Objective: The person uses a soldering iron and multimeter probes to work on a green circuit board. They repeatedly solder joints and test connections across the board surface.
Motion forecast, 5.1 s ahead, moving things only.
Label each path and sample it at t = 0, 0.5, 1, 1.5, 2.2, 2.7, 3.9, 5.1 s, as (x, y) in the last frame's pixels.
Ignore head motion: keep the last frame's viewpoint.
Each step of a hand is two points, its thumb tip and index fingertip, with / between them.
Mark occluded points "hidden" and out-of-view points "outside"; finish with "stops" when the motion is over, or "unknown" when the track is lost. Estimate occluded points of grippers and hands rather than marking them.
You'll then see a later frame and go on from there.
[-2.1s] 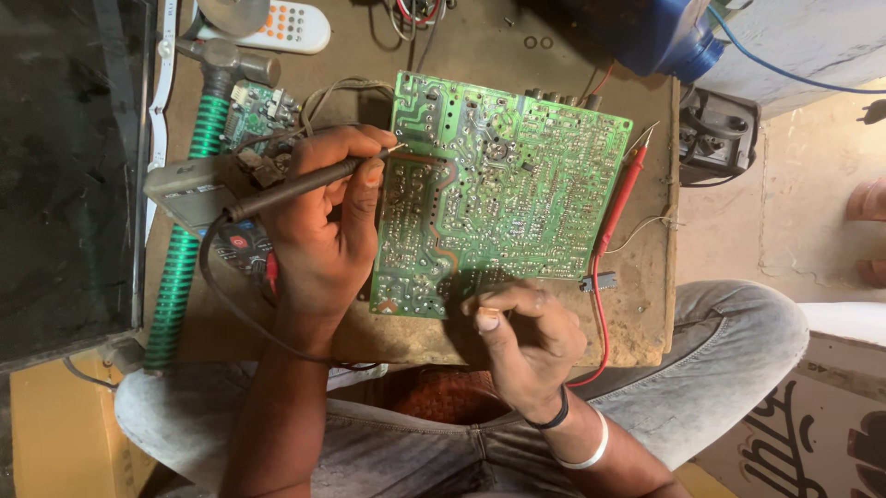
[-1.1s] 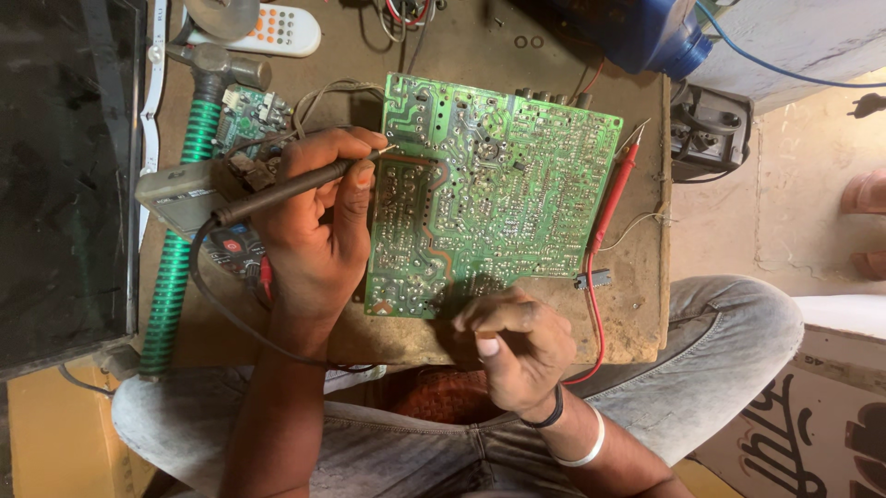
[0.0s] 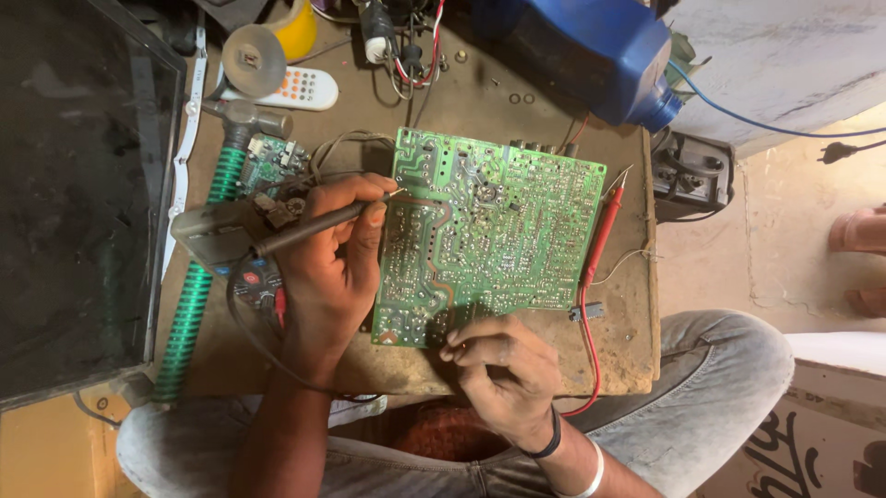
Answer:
small copper-colored blade: hidden hidden hidden (462, 355) (485, 341) (509, 307) stops
right hand: (466, 346)/(466, 353) (453, 343)/(457, 335) (450, 349)/(455, 346) (446, 358)/(459, 339) (468, 336)/(471, 325) (513, 311)/(516, 299) (504, 316)/(516, 298) (511, 308)/(518, 289)

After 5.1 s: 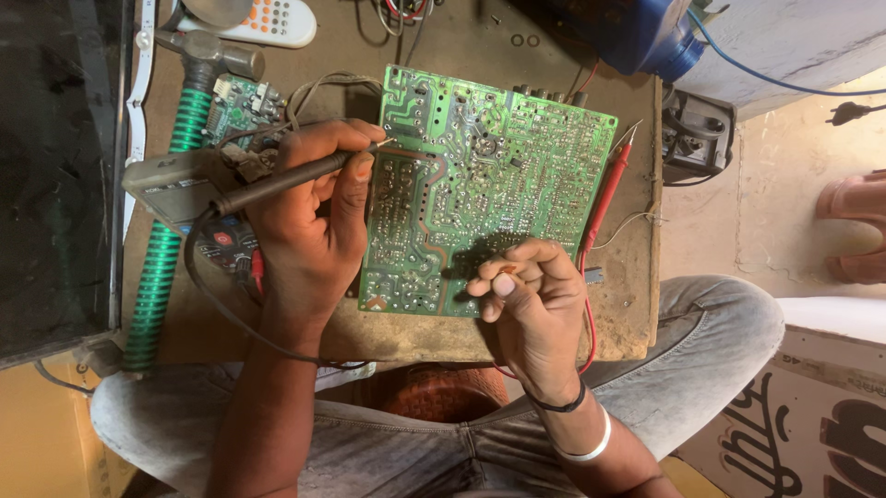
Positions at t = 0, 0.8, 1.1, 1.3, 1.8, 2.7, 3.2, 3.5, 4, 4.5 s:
right hand: (507, 277)/(516, 257) (516, 274)/(509, 254) (511, 274)/(506, 244) (509, 274)/(505, 241) (508, 278)/(507, 246) (505, 277)/(513, 242) (502, 284)/(507, 239) (499, 281)/(505, 231) (499, 288)/(497, 246) (502, 286)/(491, 265)

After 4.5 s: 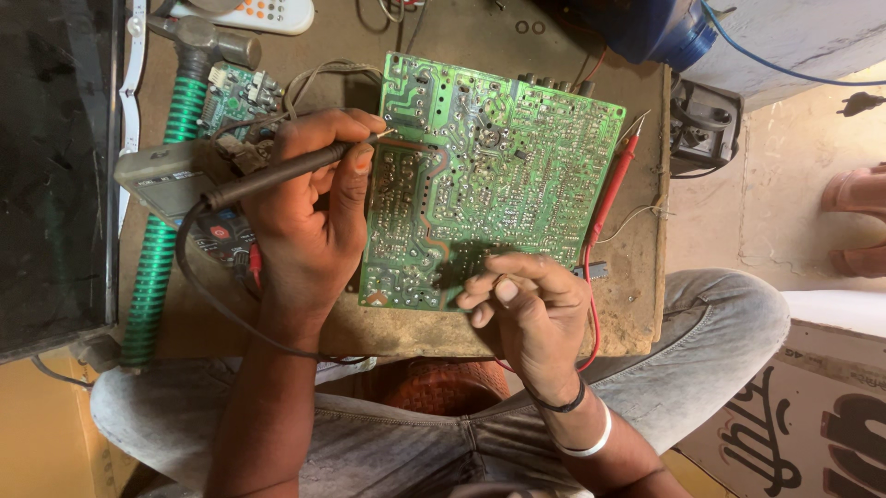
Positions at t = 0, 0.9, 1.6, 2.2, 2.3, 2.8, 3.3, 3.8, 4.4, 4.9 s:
black multimeter probe: (285, 170) (284, 174) (287, 183) (287, 183) (287, 182) (288, 178) (282, 184) (353, 103) outside hidden
small copper-colored blade: (503, 278) hidden hidden hidden hidden (573, 219) (639, 246) (654, 230) hidden hidden
left hand: (367, 150)/(358, 140) (366, 152)/(357, 141) (374, 154)/(351, 147) (377, 155)/(354, 149) (377, 155)/(354, 149) (373, 156)/(354, 142) (365, 163)/(353, 151) (427, 120)/(433, 105) (592, 27)/(584, 18) (682, 133)/(682, 120)
right hand: (507, 283)/(495, 261) (517, 282)/(512, 278) (574, 232)/(581, 219) (580, 228)/(585, 215) (581, 227)/(586, 214) (580, 230)/(587, 209) (629, 242)/(709, 209) (639, 241)/(725, 196) (821, 326)/outside (601, 159)/(650, 97)

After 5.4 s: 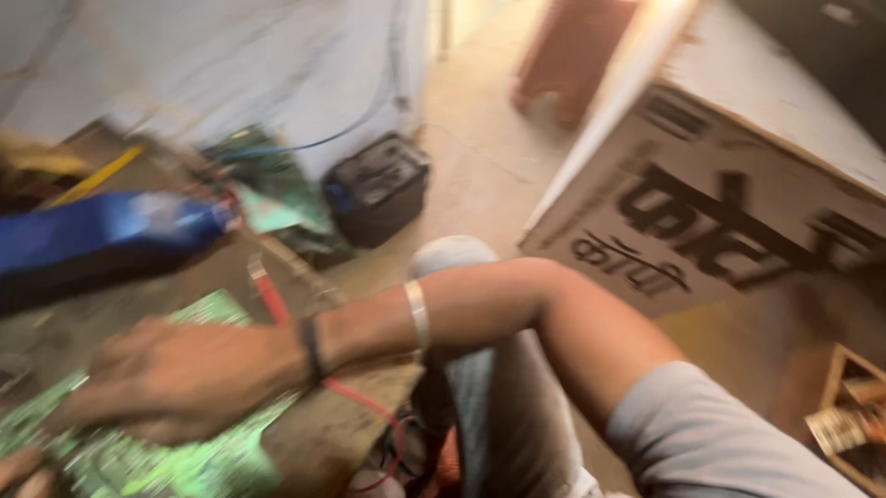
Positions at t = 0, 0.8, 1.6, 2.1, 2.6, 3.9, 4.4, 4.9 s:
small copper-colored blade: hidden hidden (71, 404) hidden hidden (57, 412) (51, 416) (68, 401)
large green circuit board: (173, 422) (117, 444) (109, 453) (125, 440) (128, 437) (113, 445) stops
right hand: (137, 432)/(62, 418) (157, 452)/(110, 448) (81, 409)/(62, 400) (143, 414)/(119, 422) (152, 434)/(128, 443) (67, 435)/(43, 416) (67, 430)/(29, 417) (88, 396)/(50, 397)

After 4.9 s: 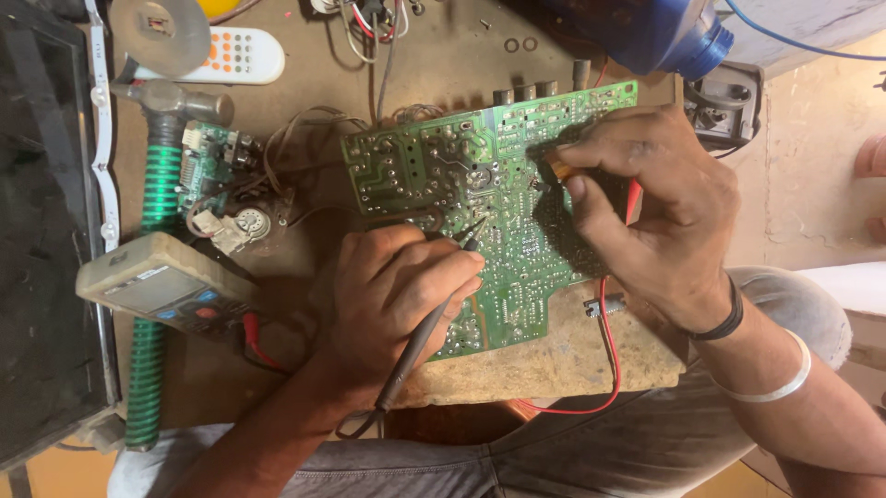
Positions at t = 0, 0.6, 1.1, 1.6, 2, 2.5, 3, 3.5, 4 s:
small copper-colored blade: (562, 167) (561, 170) (584, 180) (612, 182) (632, 198) (575, 196) (537, 241) (487, 283) hidden
left hand: (478, 276)/(474, 257) (480, 276)/(476, 257) (479, 277)/(475, 259) (480, 277)/(475, 258) (479, 275)/(473, 261) (477, 279)/(473, 260) (469, 295)/(473, 260) (471, 288)/(474, 268) (471, 317)/(464, 293)
right hand: (572, 180)/(569, 152) (550, 186)/(562, 156) (603, 201)/(598, 158) (612, 188)/(627, 175) (644, 185)/(612, 198) (574, 205)/(581, 176) (547, 244)/(549, 227) (497, 293)/(504, 264) (504, 300)/(504, 292)

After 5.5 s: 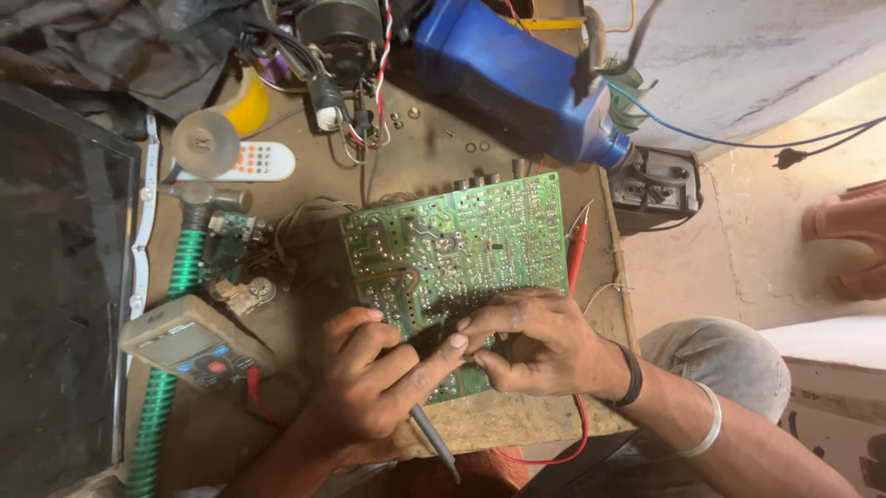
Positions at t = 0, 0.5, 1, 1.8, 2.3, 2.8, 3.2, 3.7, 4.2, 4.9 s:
black multimeter probe: (418, 415) (418, 406) (410, 397) stops
small copper-colored blade: hidden (464, 345) (453, 342) (435, 336) (436, 337) (440, 347) (439, 345) (438, 343) (438, 348) hidden
left hand: (445, 362)/(461, 336) (447, 355)/(455, 328) (418, 343)/(426, 328) (429, 343)/(418, 340) (434, 348)/(419, 339) (436, 344)/(425, 342) (432, 349)/(422, 342) stops
right hand: (478, 356)/(473, 327) (465, 341)/(466, 313) (442, 350)/(457, 342) (446, 335)/(444, 322) (451, 342)/(444, 327) (451, 349)/(455, 335) (446, 350)/(451, 332) (448, 348)/(453, 333) (454, 349)/(455, 335) (501, 427)/(470, 308)

